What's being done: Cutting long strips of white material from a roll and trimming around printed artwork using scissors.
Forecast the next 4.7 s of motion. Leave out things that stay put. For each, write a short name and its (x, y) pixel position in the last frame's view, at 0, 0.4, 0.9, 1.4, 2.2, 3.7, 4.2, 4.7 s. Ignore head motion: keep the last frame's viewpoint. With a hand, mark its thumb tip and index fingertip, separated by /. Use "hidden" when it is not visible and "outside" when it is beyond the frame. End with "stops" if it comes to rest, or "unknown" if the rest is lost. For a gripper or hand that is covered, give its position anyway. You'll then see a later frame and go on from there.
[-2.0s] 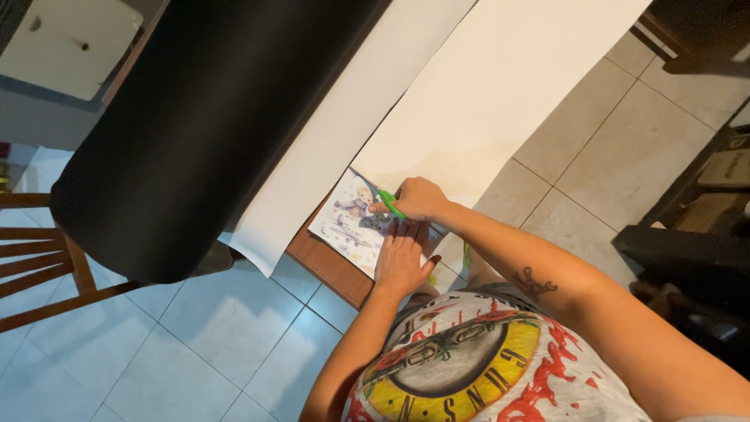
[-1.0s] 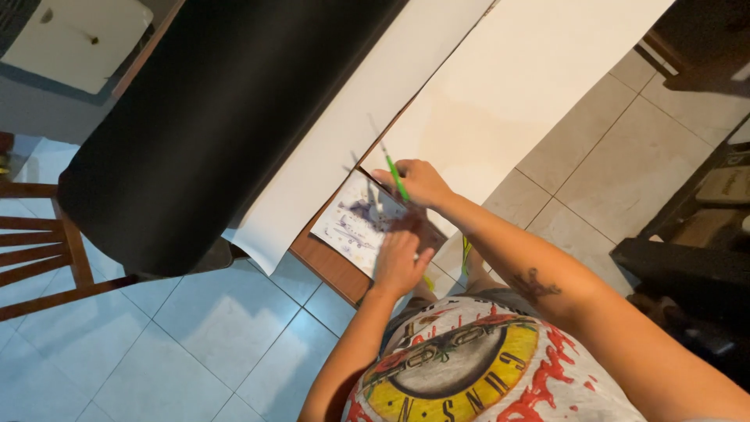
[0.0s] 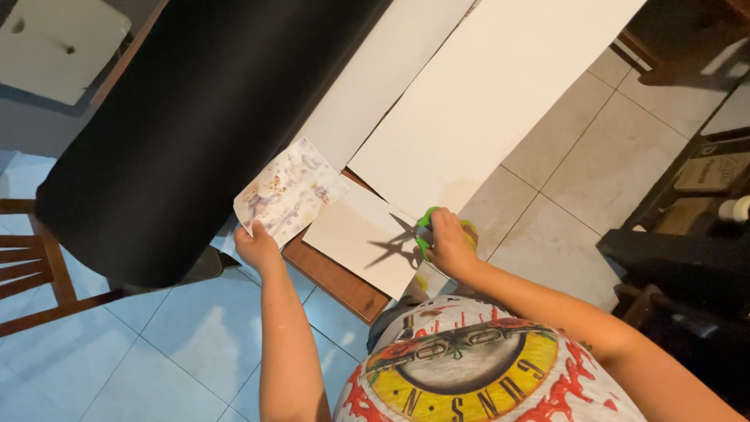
green-handled scissors: (421, 232) (473, 206) (486, 162) (485, 165) (460, 149) (545, 214) (513, 211) (513, 213)
printed artwork card: (288, 192) (294, 190) (304, 206) stops
small white rectangular piece: (366, 238) (406, 214) (425, 168) (430, 171) (420, 177) (408, 175) stops
long white strip: (498, 82) (498, 82) (498, 82) (559, 39) (550, 36) (576, 20) stops
left hand: (263, 220)/(259, 223) (267, 220)/(258, 224) (369, 230)/(362, 224) (419, 221)/(403, 217) (413, 221)/(401, 215) (455, 175)/(437, 149) (451, 176)/(433, 151) (448, 177)/(429, 152)
right hand: (426, 250)/(429, 226) (468, 216)/(467, 201) (473, 183)/(479, 170) (481, 185)/(482, 173) (459, 164)/(462, 152) (537, 223)/(556, 236) (508, 223)/(526, 232) (509, 224)/(530, 232)

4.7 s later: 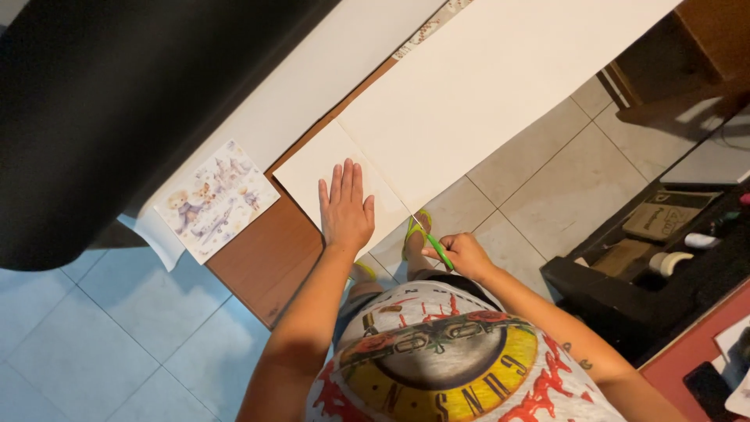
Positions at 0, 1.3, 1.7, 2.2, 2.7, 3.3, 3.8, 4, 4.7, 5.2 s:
green-handled scissors: (432, 243) (409, 217) (409, 213) (405, 208) (398, 199) (393, 194) (391, 190) (388, 187) (379, 180) (373, 176)
right hand: (425, 253)/(444, 264) (407, 233)/(424, 244) (401, 224)/(423, 238) (400, 219)/(414, 234) (396, 209)/(406, 227) (397, 209)/(405, 223) (397, 204)/(405, 217) (386, 200)/(397, 214) (380, 189)/(389, 205) (376, 185)/(384, 199)

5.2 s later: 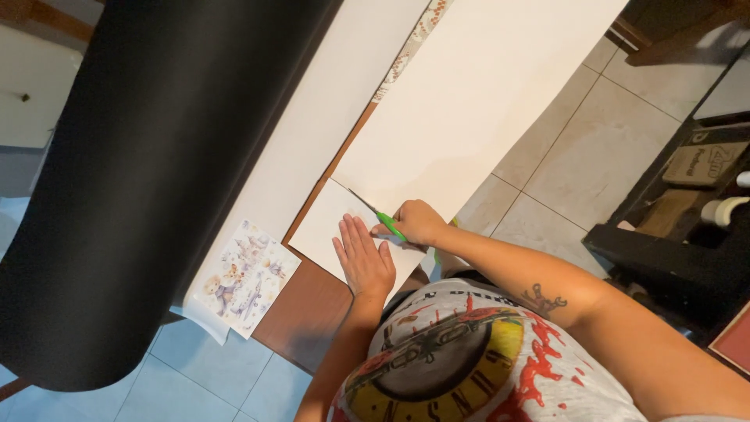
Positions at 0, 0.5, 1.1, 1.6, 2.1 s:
green-handled scissors: (383, 219) (376, 214) (365, 207) (358, 205) (354, 201)
right hand: (388, 228)/(399, 239) (376, 226)/(391, 238) (369, 220)/(381, 233) (358, 217)/(373, 230) (353, 215)/(368, 226)

